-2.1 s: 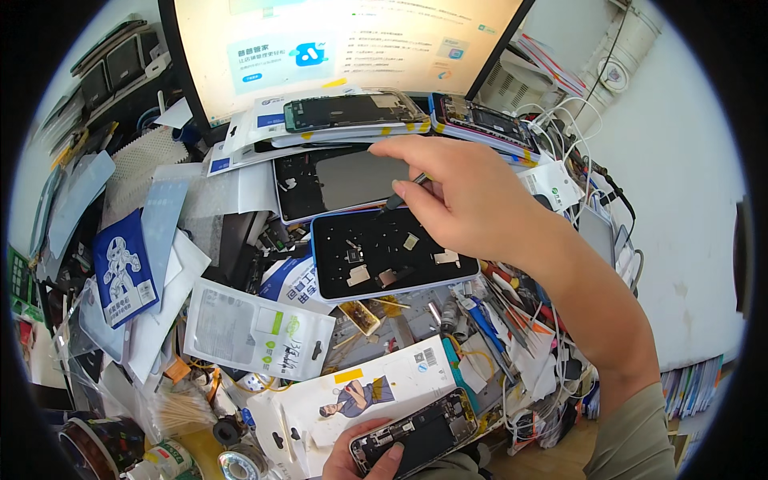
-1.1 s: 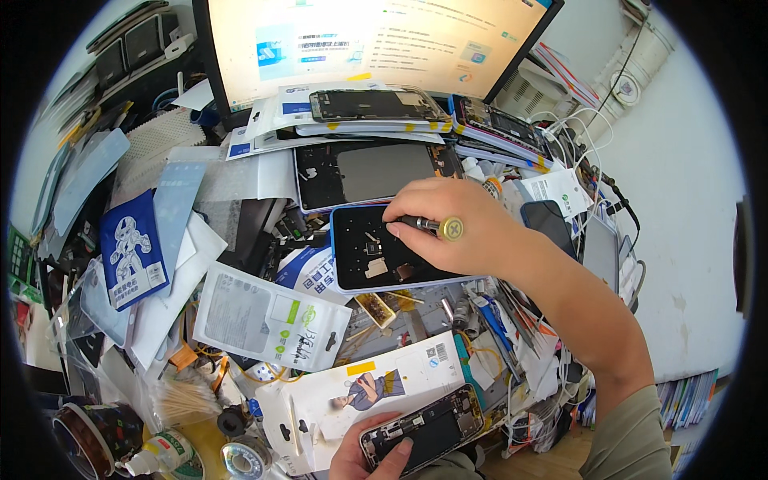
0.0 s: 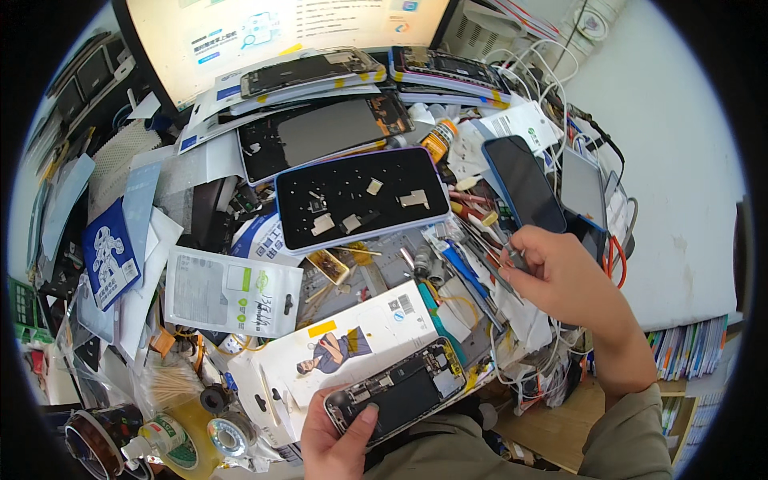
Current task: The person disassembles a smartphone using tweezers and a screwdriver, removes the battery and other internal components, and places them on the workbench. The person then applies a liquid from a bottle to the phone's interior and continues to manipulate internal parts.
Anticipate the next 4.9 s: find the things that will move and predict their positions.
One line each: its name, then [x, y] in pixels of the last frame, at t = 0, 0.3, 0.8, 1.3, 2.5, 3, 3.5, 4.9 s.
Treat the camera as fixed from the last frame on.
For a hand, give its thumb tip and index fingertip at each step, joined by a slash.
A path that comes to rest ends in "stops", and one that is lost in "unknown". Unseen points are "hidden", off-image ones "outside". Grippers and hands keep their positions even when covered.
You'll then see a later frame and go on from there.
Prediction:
opened smartphone with exposed battery: [396, 391] [401, 401] [406, 422] [408, 426] [401, 430] [400, 430] [403, 431] [403, 415]
metal tweezers: [480, 244] [480, 244] [486, 245] [590, 325] [477, 416] [482, 412] [485, 387] [485, 407]
left hand: [375, 412]/[362, 379] [367, 413]/[360, 379] [369, 424]/[345, 384] [358, 432]/[347, 391] [365, 435]/[356, 394] [364, 437]/[355, 396] [361, 437]/[352, 396] [361, 425]/[346, 387]
right hand: [509, 273]/[513, 262] [513, 266]/[519, 255] [509, 256]/[520, 249] [596, 324]/[567, 313] [440, 430]/[429, 409] [440, 423]/[428, 407] [449, 408]/[436, 399] [486, 420]/[476, 401]

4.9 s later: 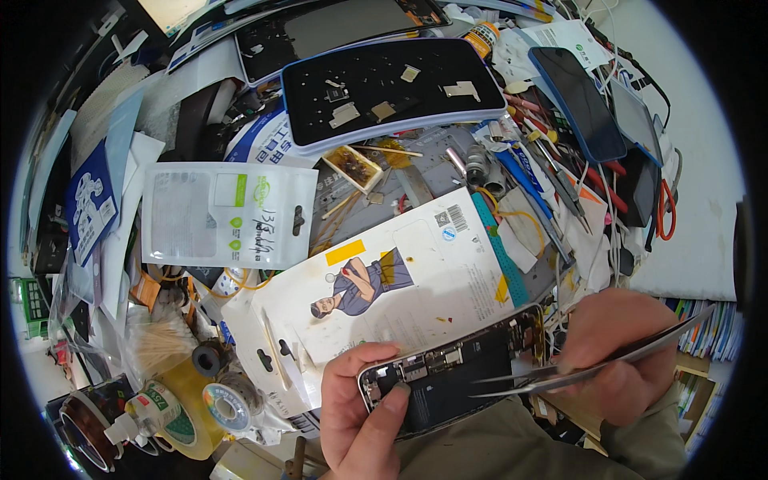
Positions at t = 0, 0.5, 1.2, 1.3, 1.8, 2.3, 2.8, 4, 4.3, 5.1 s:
opened smartphone with exposed battery: [452, 373] [421, 363] [459, 374] [461, 374] [460, 372] stops
metal tweezers: [594, 366] [538, 423] [474, 465] [477, 464] [476, 465] [473, 465] [470, 464] [476, 462] [477, 462] [468, 467]
left hand: [397, 388]/[378, 336] [388, 424]/[345, 367] [369, 441]/[419, 410] [372, 442]/[421, 410] [375, 451]/[413, 412] [373, 451]/[409, 411] [370, 449]/[406, 411] [367, 446]/[406, 414] [369, 443]/[407, 406] [374, 432]/[409, 387]
right hand: [579, 384]/[562, 356] [521, 443]/[532, 415] [481, 477]/[479, 468] [483, 476]/[481, 467] [487, 472]/[478, 469] [488, 471]/[475, 471] [492, 469]/[477, 468] outside/[479, 469] [482, 473]/[477, 463] [485, 469]/[472, 464]

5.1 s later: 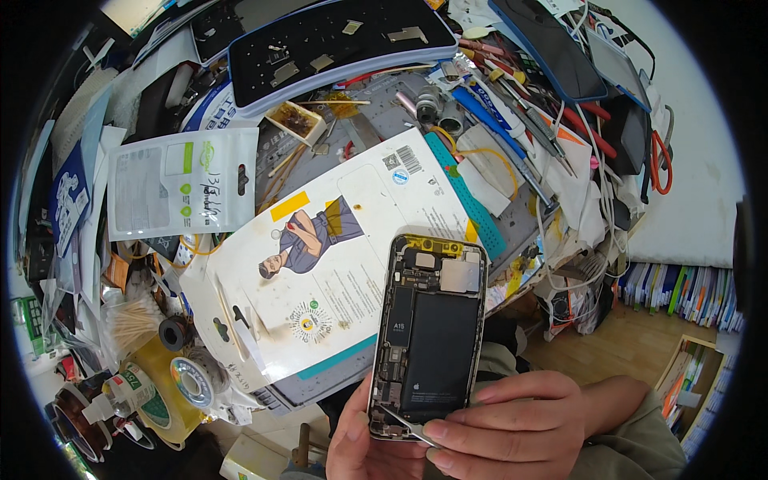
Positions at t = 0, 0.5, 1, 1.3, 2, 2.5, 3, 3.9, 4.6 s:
opened smartphone with exposed battery: [430, 338] [434, 340] [419, 350] [390, 346] [403, 353] [402, 353] [402, 354] [402, 349] [390, 342]
metal tweezers: [446, 450] [463, 446] [526, 393] [499, 376] [491, 392] [452, 403] [424, 397] [600, 243] [563, 275]
left hand: [342, 409]/[380, 357] [388, 423]/[391, 356] [390, 438]/[342, 358] [356, 420]/[311, 356] [338, 404]/[329, 341] [344, 410]/[328, 343] [342, 411]/[330, 343] [242, 400]/[324, 347] [237, 407]/[318, 352]
right hand: [467, 453]/[450, 448] [480, 454]/[477, 443] [514, 429]/[506, 391] [492, 428]/[483, 376] [498, 428]/[481, 385] [432, 430]/[404, 400] [437, 446]/[391, 411] [605, 216]/[561, 268] [526, 298]/[503, 270]

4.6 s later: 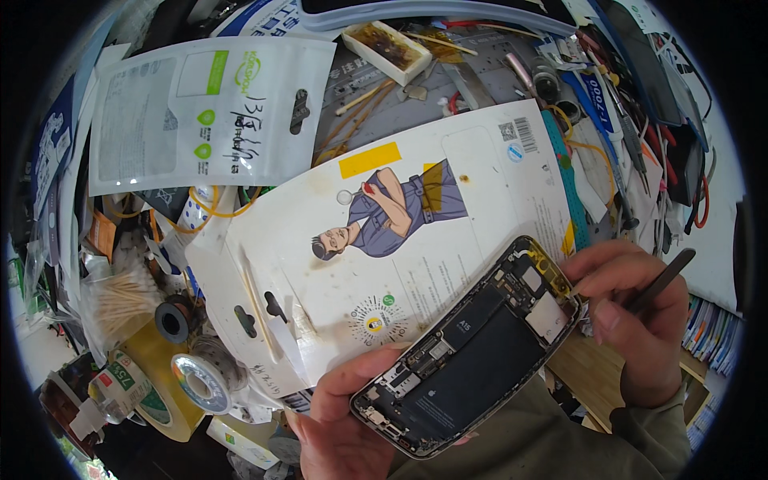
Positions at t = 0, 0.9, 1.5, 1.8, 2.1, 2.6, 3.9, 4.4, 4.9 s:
opened smartphone with exposed battery: [468, 348] [470, 371] [472, 380] [500, 387] [502, 395] [474, 347] [457, 337] [451, 333] [449, 338]
metal tweezers: [642, 300] [625, 301] [625, 344] [647, 324] [628, 284] [572, 353] [622, 418] [583, 428] [733, 289]
left hand: [260, 413]/[363, 344] [360, 426]/[363, 339] [421, 410]/[381, 347] [433, 438]/[439, 357] [455, 459]/[482, 376] [483, 436]/[472, 358] [446, 401]/[426, 342] [453, 407]/[421, 333] [445, 404]/[425, 326]
right hand: [602, 313]/[587, 280] [585, 331]/[560, 277] [589, 367]/[571, 304] [615, 326]/[599, 271] [592, 290]/[555, 232] [501, 420]/[547, 282] [618, 450]/[611, 418] [549, 431]/[559, 413] [678, 307]/[669, 299]

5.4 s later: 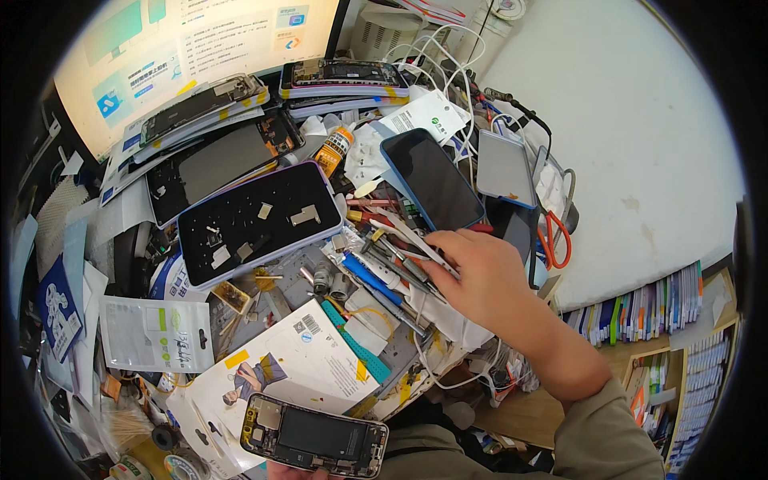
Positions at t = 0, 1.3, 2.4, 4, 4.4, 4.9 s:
metal tweezers: [414, 241] hidden [420, 268] [469, 268] [448, 431] [430, 448]
left hand: [323, 473]/[295, 438] [318, 468]/[298, 431] [304, 471]/[287, 435] [313, 469]/[286, 422] [321, 470]/[289, 424] [327, 475]/[296, 428]
right hand: [432, 263]/[433, 246] [435, 236]/[428, 227] [449, 282]/[437, 256] [464, 318]/[460, 293] [389, 457]/[385, 438] [365, 472]/[360, 455]

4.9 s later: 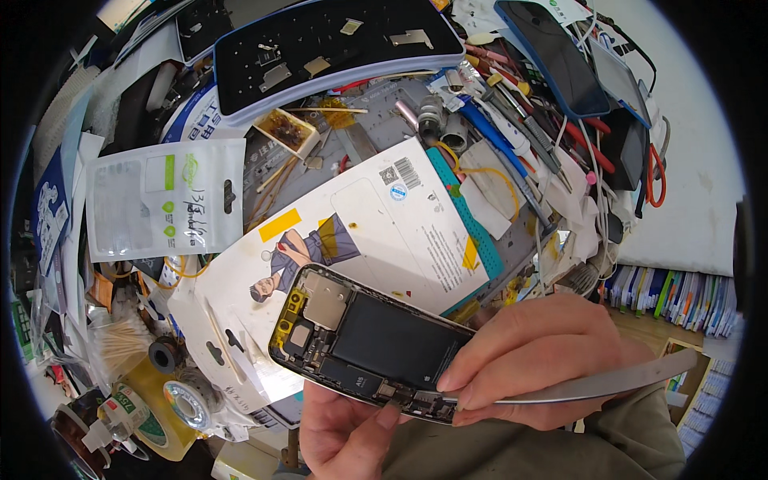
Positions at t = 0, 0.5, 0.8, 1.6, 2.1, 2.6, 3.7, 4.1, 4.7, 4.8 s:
opened smartphone with exposed battery: [374, 344] [373, 345] [375, 343] [378, 342] [378, 342] [377, 341] [384, 338] [394, 336] stops
metal tweezers: [562, 391] [563, 399] [562, 413] [575, 389] [575, 371] [577, 358] [579, 328] [594, 270] [385, 364] [382, 365]
left hand: [389, 416]/[358, 343] [394, 413]/[360, 331] [383, 413]/[347, 334] [374, 418]/[340, 335] [357, 408]/[349, 334] [359, 409]/[349, 333] [368, 400]/[356, 335] [386, 400]/[369, 333] [394, 405]/[389, 342] [395, 404]/[391, 340]
right hand: [454, 419]/[463, 397] [455, 418]/[456, 401] [454, 419]/[448, 405] [459, 419]/[455, 401] [459, 415]/[465, 398] [457, 416]/[458, 395] [471, 405]/[479, 377] [493, 341]/[473, 366] [384, 325]/[357, 325] [390, 324]/[361, 325]

